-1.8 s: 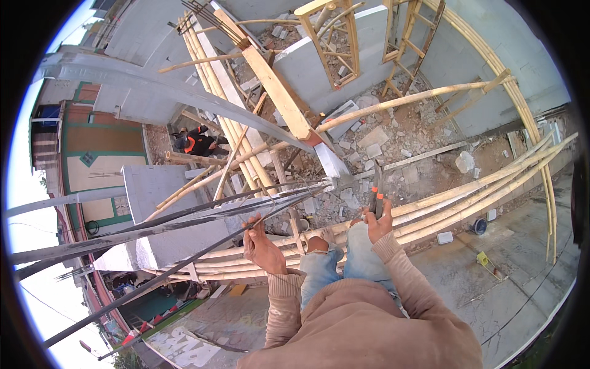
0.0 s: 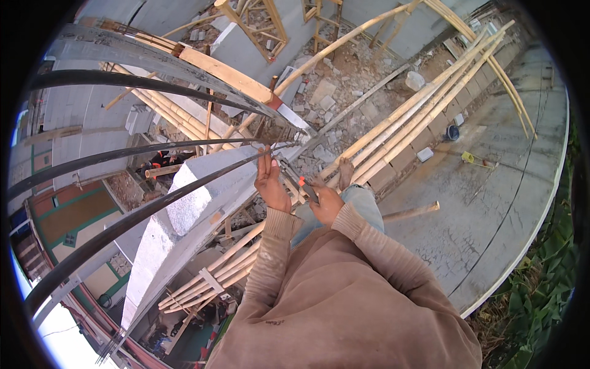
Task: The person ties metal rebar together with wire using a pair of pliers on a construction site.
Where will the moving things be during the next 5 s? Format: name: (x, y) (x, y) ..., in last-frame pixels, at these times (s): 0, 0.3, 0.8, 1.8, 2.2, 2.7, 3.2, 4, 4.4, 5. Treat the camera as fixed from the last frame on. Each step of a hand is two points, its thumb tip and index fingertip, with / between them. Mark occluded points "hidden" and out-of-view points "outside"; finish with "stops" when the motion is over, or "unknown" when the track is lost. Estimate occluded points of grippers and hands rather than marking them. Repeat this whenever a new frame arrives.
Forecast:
steel pliers with orange and black handles: (301, 183) (301, 182) (301, 185) (290, 191) (293, 196) (300, 190) (301, 186) (294, 192) (295, 184) (280, 196)
left hand: (276, 162)/(261, 149) (276, 164)/(262, 148) (268, 162)/(262, 153) (257, 160)/(264, 154) (258, 162)/(263, 160) (255, 161)/(265, 156) (259, 163)/(267, 152) (260, 163)/(266, 154) (277, 185)/(269, 176) (252, 163)/(251, 158)
right hand: (312, 201)/(309, 195) (309, 196)/(311, 189) (305, 193)/(305, 194) (304, 212)/(305, 197) (306, 220)/(294, 216) (314, 216)/(324, 194) (318, 212)/(326, 190) (303, 217)/(305, 196) (301, 201)/(311, 175) (283, 206)/(283, 219)

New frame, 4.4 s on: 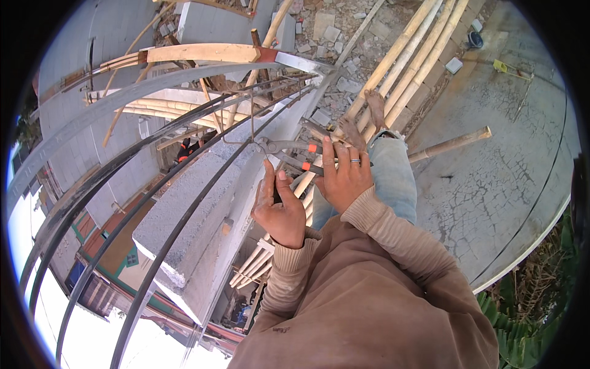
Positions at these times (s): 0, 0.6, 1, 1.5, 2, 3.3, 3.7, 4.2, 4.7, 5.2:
steel pliers with orange and black handles: (307, 157) (295, 179) (300, 164) (286, 173) (282, 172) (279, 175) (340, 167) (373, 143) (395, 96) (382, 84)
thin tie wire: hidden hidden hidden hidden hidden hidden hidden hidden (355, 94) (344, 104)
left hand: (280, 172)/(268, 162) (228, 168)/(230, 156) (226, 166)/(228, 155) (246, 164)/(221, 151) (282, 167)/(247, 152) (297, 162)/(272, 146) (317, 161)/(297, 144) (345, 134)/(340, 131) (357, 96)/(353, 98) (347, 101)/(343, 101)
right hand: (322, 174)/(324, 140) (298, 193)/(306, 203) (314, 182)/(319, 151) (290, 185)/(298, 189) (282, 188)/(290, 199) (284, 187)/(292, 185) (356, 175)/(361, 169) (391, 154)/(393, 144) (414, 103)/(402, 77) (401, 83)/(379, 61)

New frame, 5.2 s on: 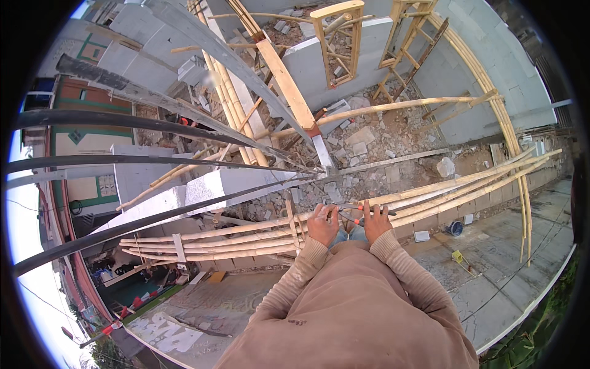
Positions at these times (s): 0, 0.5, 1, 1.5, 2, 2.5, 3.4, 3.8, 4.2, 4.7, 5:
steel pliers with orange and black handles: (357, 214) (340, 222) (273, 237) (170, 202) (163, 212) stops
thin tie wire: (332, 208) (293, 198) (268, 217) (282, 233) (300, 218) (323, 199) (366, 177) (369, 139) (372, 157) (342, 149) (317, 159)
left hand: (335, 208)/(333, 207) (298, 197)/(298, 198) (271, 215)/(276, 217) (284, 227)/(289, 230) (281, 221)/(284, 223) (318, 203)/(325, 208) (367, 186)/(373, 194) (329, 177)/(319, 177) (304, 168)/(305, 158) (316, 161)/(301, 155) (312, 168)/(303, 158)
right hand: (367, 220)/(366, 202) (355, 215)/(343, 200) (291, 243)/(274, 214) (186, 209)/(171, 187) (215, 238)/(192, 216) (337, 202)/(332, 190) (361, 161)/(355, 156) (371, 150)/(364, 139) (374, 163)/(373, 160) (345, 155)/(344, 153) (326, 158)/(323, 156)

